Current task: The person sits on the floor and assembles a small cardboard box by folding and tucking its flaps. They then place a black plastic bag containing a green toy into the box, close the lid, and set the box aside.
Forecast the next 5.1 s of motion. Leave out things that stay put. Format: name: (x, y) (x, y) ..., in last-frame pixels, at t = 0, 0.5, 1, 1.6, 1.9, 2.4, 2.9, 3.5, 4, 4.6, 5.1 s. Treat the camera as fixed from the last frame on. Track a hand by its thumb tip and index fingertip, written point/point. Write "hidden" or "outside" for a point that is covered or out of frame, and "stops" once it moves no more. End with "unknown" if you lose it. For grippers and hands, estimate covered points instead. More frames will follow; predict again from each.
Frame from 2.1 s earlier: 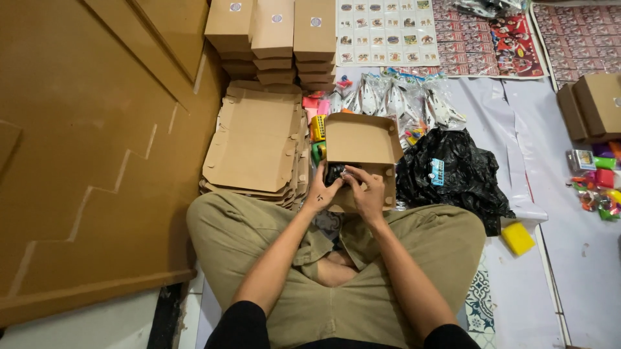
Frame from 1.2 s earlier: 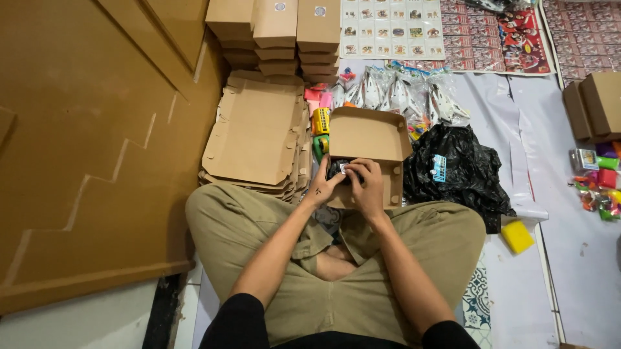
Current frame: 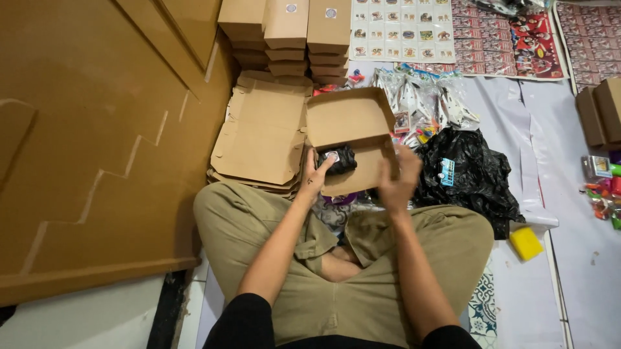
small cardboard box with round sticker: (354, 143) (362, 153) (363, 159) (359, 162) (360, 162) (356, 163) (363, 167) (372, 150) (384, 150) (367, 160) (356, 153)
small black plastic-wrapped bundle: (338, 161) (345, 168) (343, 173) (337, 166) (337, 164) (337, 165) (342, 171) hidden hidden (348, 183) (337, 173)
left hand: (339, 148)/(314, 138) (340, 164)/(321, 147) (344, 165)/(324, 143) (334, 149)/(315, 143) (318, 145)/(315, 139) (311, 146)/(310, 137) (318, 145)/(332, 144) (323, 143)/(331, 133) (339, 144)/(359, 136) (376, 160)/(362, 124) (348, 113)/(347, 89)
right hand: (379, 158)/(392, 143) (407, 155)/(397, 151) (405, 155)/(389, 159) (407, 155)/(392, 146) (396, 160)/(397, 147) (399, 156)/(398, 148) (405, 153)/(399, 146) (435, 160)/(416, 143) (399, 155)/(395, 140) (390, 156)/(412, 142) (387, 165)/(396, 144)

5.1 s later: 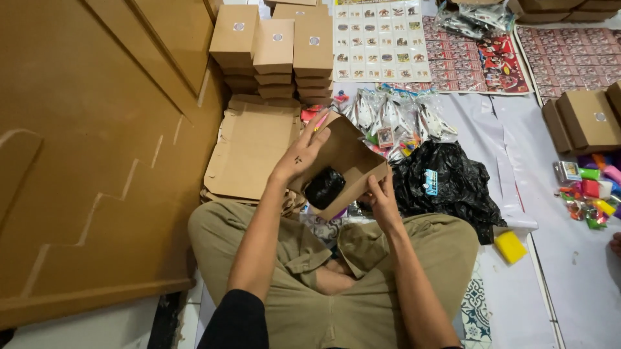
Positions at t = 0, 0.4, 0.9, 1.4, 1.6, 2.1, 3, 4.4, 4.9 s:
small cardboard box with round sticker: (342, 167) (342, 178) (345, 170) (369, 168) (363, 166) (352, 163) (348, 171) (274, 168) (277, 163)
purple bowl of paper slips: (332, 217) (332, 217) (332, 217) (332, 217) (332, 217) (332, 217) (332, 217) (337, 197) (339, 195)
left hand: (330, 130)/(329, 109) (358, 176)/(351, 145) (360, 186)/(365, 157) (341, 175)/(328, 150) (330, 171)/(324, 153) (319, 168)/(314, 153) (327, 167)/(311, 160) (294, 177)/(290, 152) (337, 211)/(338, 207)
right hand: (372, 177)/(379, 158) (357, 173)/(369, 154) (362, 177)/(383, 158) (389, 179)/(409, 170) (383, 175)/(400, 169) (373, 177)/(391, 169) (378, 171)/(386, 167) (348, 199)/(353, 184) (355, 195)/(356, 186)

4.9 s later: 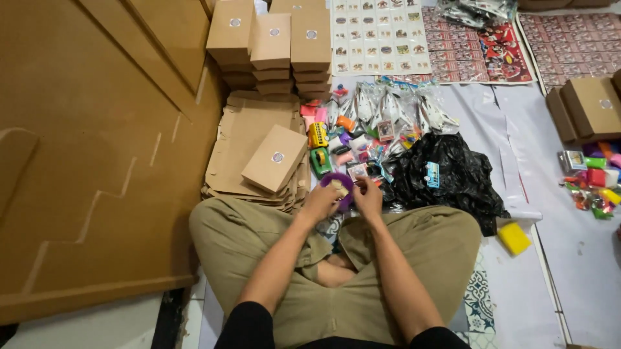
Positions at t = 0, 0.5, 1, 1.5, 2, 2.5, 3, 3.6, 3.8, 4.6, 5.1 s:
left hand: (336, 204)/(337, 200) (335, 195)/(335, 197) (337, 181)/(333, 182) (318, 166)/(317, 162) (329, 171)/(332, 165) (317, 173)/(323, 153) (316, 155)/(322, 150) stops
right hand: (354, 188)/(355, 179) (348, 190)/(348, 185) (345, 183)/(345, 177) (340, 186)/(340, 181) (325, 172)/(333, 158) (323, 165)/(326, 164) (325, 167)/(326, 165) (326, 169)/(332, 159) (325, 170)/(334, 163) stops

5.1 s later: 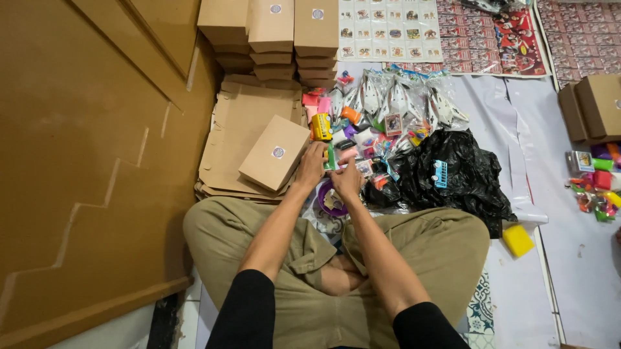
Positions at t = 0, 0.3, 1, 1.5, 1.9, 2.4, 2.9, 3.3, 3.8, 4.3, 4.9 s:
small cardboard box with round sticker: (276, 153) (276, 153) (276, 153) (276, 153) (276, 153) (276, 153) (276, 153) (275, 160) (277, 156) (325, 168) (341, 159)
piece of clear tape: (331, 169) (331, 170) (337, 167) (348, 168) (350, 169) (346, 173) (357, 176) (362, 177) (361, 182) (342, 186) (354, 176)
left hand: (327, 157)/(328, 147) (328, 159)/(328, 148) (328, 157)/(327, 142) (337, 168)/(345, 160) (345, 175)/(344, 167) (342, 174)/(340, 173) (326, 169)/(318, 148) (298, 184)/(277, 150) (294, 177)/(275, 147) (340, 182)/(326, 149) (338, 174)/(341, 154)
right hand: (329, 171)/(340, 164) (330, 169)/(342, 164) (340, 170)/(350, 162) (347, 177)/(366, 159) (350, 178)/(361, 158) (344, 175)/(349, 166) (354, 177)/(355, 178) (360, 176)/(360, 178) (355, 183)/(356, 183) (342, 188)/(343, 190) (356, 175)/(355, 177)

